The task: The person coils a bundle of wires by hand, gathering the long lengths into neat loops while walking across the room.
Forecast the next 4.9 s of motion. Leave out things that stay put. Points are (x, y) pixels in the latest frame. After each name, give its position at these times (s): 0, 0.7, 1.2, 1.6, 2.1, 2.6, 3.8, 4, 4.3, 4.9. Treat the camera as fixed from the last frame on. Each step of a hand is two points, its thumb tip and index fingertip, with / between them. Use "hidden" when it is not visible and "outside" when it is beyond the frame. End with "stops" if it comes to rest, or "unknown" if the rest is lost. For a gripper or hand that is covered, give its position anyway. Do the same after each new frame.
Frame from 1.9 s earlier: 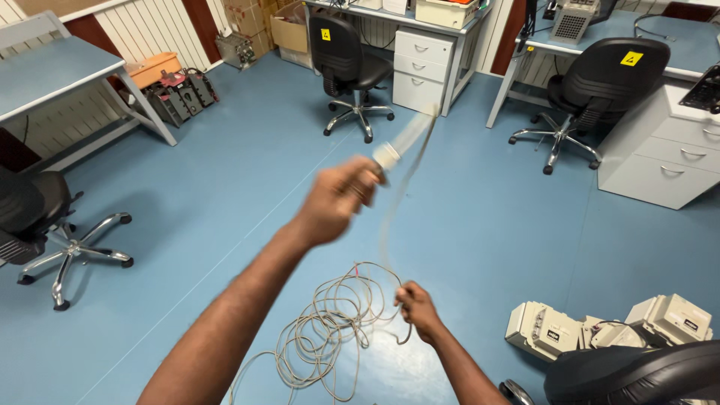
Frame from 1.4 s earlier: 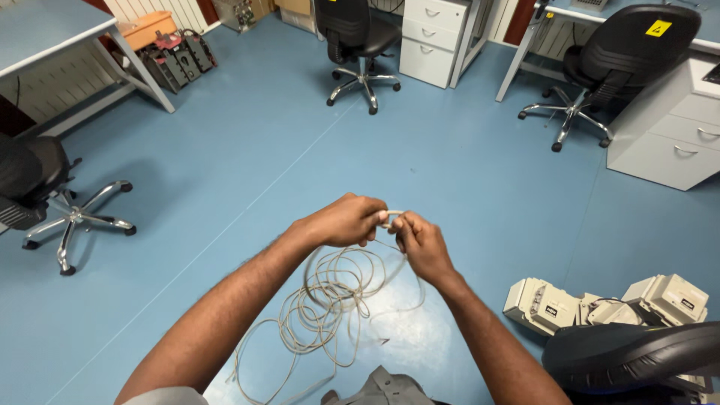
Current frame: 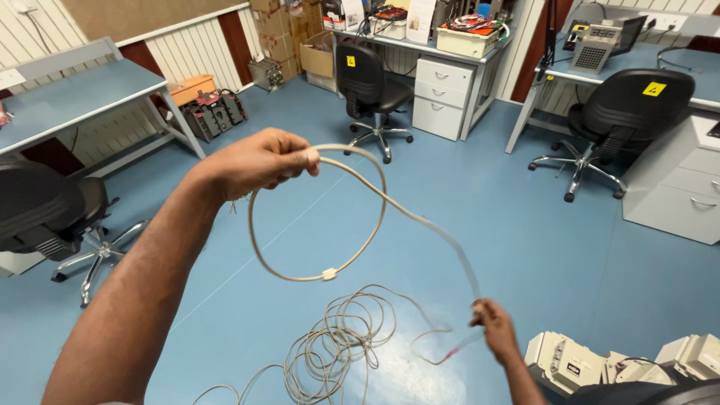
long beige cable with red tape: (321, 211) (309, 225) (367, 266) (423, 257) (405, 259) (391, 251) (461, 163) (414, 190) (416, 239) (422, 251)
left hand: (317, 155)/(312, 178) (312, 170)/(304, 191) (402, 220)/(398, 233) (422, 244)/(415, 261) (411, 224)/(409, 257) (365, 196)/(363, 228) (444, 131)/(425, 160) (414, 156)/(402, 179) (423, 204)/(421, 226) (431, 205)/(417, 229)
right hand: (479, 304)/(474, 305) (550, 291)/(548, 291) (399, 290)/(403, 295) (412, 263)/(431, 244) (427, 256)/(450, 234) (443, 261)/(446, 259) (404, 338)/(406, 335) (367, 349)/(387, 347) (407, 265)/(418, 251) (443, 242)/(459, 227)

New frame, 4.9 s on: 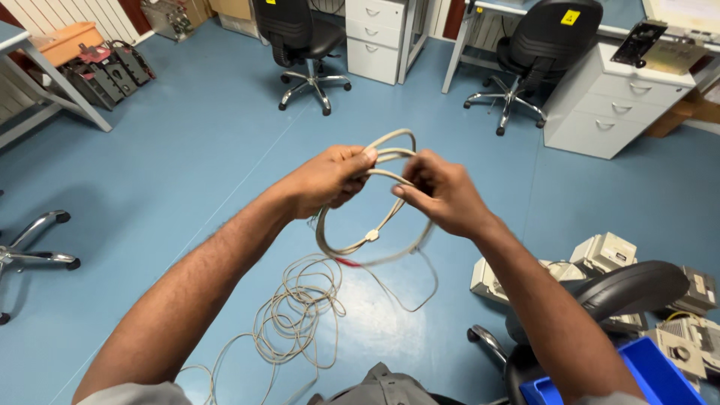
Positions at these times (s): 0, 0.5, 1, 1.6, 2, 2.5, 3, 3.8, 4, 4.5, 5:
long beige cable with red tape: (374, 200) (377, 219) (375, 222) (321, 108) (318, 155) (351, 224) (376, 237) (388, 127) (389, 151) (432, 239) (413, 214)
left hand: (377, 152)/(366, 179) (346, 175)/(337, 203) (341, 169)/(341, 197) (241, 49)/(246, 89) (328, 132)/(314, 150) (362, 184)/(357, 211) (370, 204)/(358, 224) (393, 110)/(387, 130) (403, 140)/(401, 148) (432, 193)/(426, 221) (417, 177)/(392, 183)
right hand: (393, 188)/(408, 172) (420, 198)/(426, 198) (424, 210)/(422, 210) (487, 243)/(481, 245) (347, 275)/(350, 266) (367, 209)/(380, 148) (419, 205)/(419, 203) (419, 321)/(420, 326) (410, 322)/(411, 316) (455, 213)/(466, 167) (446, 195)/(450, 197)

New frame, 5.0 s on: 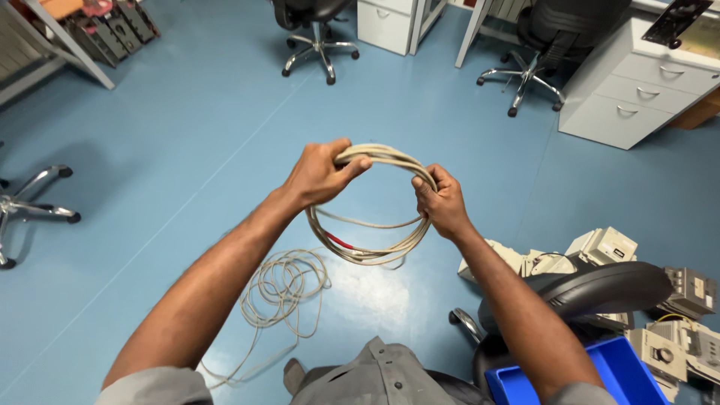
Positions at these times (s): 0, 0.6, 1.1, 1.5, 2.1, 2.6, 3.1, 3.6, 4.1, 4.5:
long beige cable with red tape: (371, 205) (452, 110) (560, 77) (549, 190) (454, 228) (418, 233) (413, 244) (408, 227) (386, 262) (357, 285)
left hand: (370, 166)/(347, 171) (363, 139)/(339, 120) (406, 275)/(404, 286) (382, 152)/(381, 160) (463, 175)/(470, 172) (462, 189)/(458, 179) (410, 204)/(425, 205) (398, 143)/(390, 181) (382, 180)/(371, 212) (347, 206)/(342, 231)
right hand: (411, 186)/(415, 188) (519, 105)/(497, 132) (681, 50)/(629, 87) (607, 189)/(589, 218) (448, 241)/(447, 243) (444, 247)/(433, 252) (480, 257)/(464, 269) (472, 254)/(484, 226) (452, 262)/(452, 256) (435, 304)/(429, 287)

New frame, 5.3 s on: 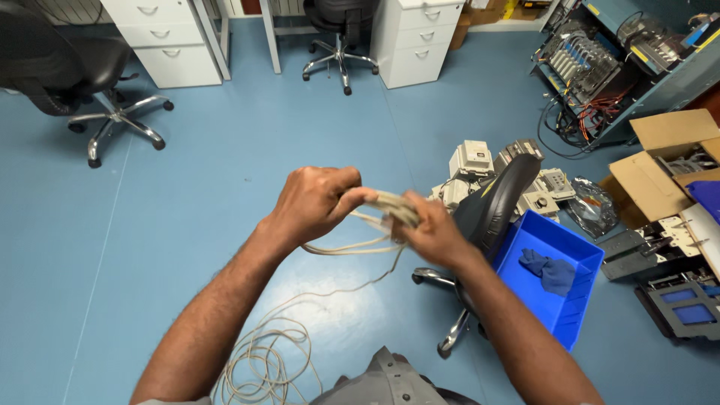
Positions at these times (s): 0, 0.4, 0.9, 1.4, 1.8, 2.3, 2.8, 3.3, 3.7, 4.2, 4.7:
long beige cable with red tape: (366, 219) (355, 240) (389, 173) (460, 70) (503, 61) (480, 178) (467, 194) (486, 178) (500, 92) (471, 202) (468, 187)
left hand: (370, 189)/(350, 196) (347, 155)/(345, 171) (350, 179)/(330, 160) (386, 295)/(390, 304) (329, 266)/(339, 272) (413, 203)/(410, 187) (524, 213)/(516, 193) (499, 258)/(472, 241) (395, 304)/(396, 308) (334, 174)/(342, 172) (458, 174)/(443, 147)
right hand: (387, 227)/(392, 219) (399, 221)/(386, 241) (441, 150)/(428, 175) (552, 27)/(526, 58) (635, 14)/(602, 49) (513, 170)/(509, 187) (526, 189)/(495, 201) (540, 159)/(513, 174) (629, 64)/(595, 86) (543, 183)/(523, 202) (484, 220)/(472, 226)

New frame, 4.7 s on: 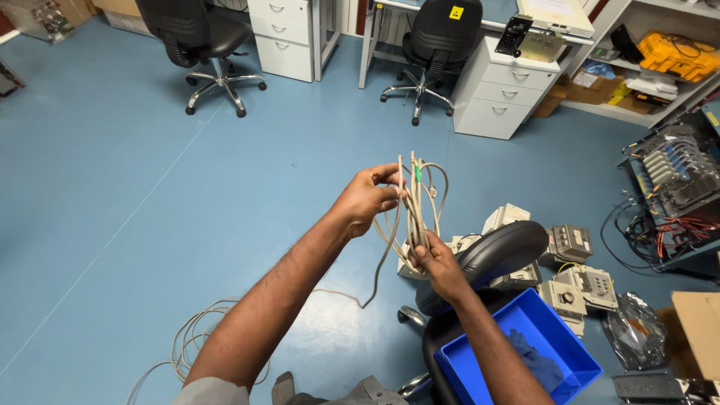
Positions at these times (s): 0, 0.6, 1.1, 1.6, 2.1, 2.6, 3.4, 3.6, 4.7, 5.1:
long beige cable with red tape: (414, 208) (398, 229) (389, 251) (401, 242) (387, 230) (380, 230) (403, 192) (413, 166) (406, 205) (389, 220)
left hand: (401, 190)/(404, 165) (404, 193)/(398, 152) (365, 201)/(367, 177) (362, 209)/(357, 211) (347, 185)/(337, 189) (341, 181)/(335, 186) (317, 202)/(300, 187) (373, 277)/(375, 267) (340, 177)/(348, 172) (402, 180)/(390, 156)
right hand: (418, 245)/(410, 248) (422, 240)/(422, 247) (450, 253)/(440, 275) (466, 231)/(452, 232) (438, 231)/(437, 237) (416, 233)/(421, 249) (449, 194)/(439, 214) (473, 172)/(459, 193) (423, 218)/(431, 227) (405, 233)/(400, 241)

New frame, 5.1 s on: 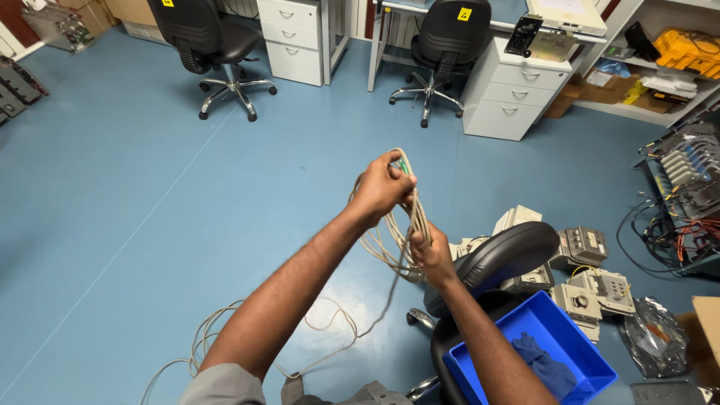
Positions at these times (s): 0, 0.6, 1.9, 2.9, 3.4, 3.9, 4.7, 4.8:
long beige cable with red tape: (399, 219) (402, 204) (412, 212) (524, 91) (455, 183) (418, 194) (432, 184) (445, 179)
left hand: (413, 179)/(401, 156) (410, 218)/(408, 210) (449, 285)/(454, 279) (337, 315)/(335, 316) (323, 177)/(311, 181) (403, 160)/(410, 150) (397, 224)/(401, 203) (361, 252)/(356, 237)
right hand: (416, 232)/(411, 240) (430, 209)/(427, 226) (476, 200)/(450, 216) (658, 76)/(608, 114) (516, 194)/(500, 215) (444, 208)/(435, 222) (484, 194)/(465, 205) (507, 187)/(481, 197)

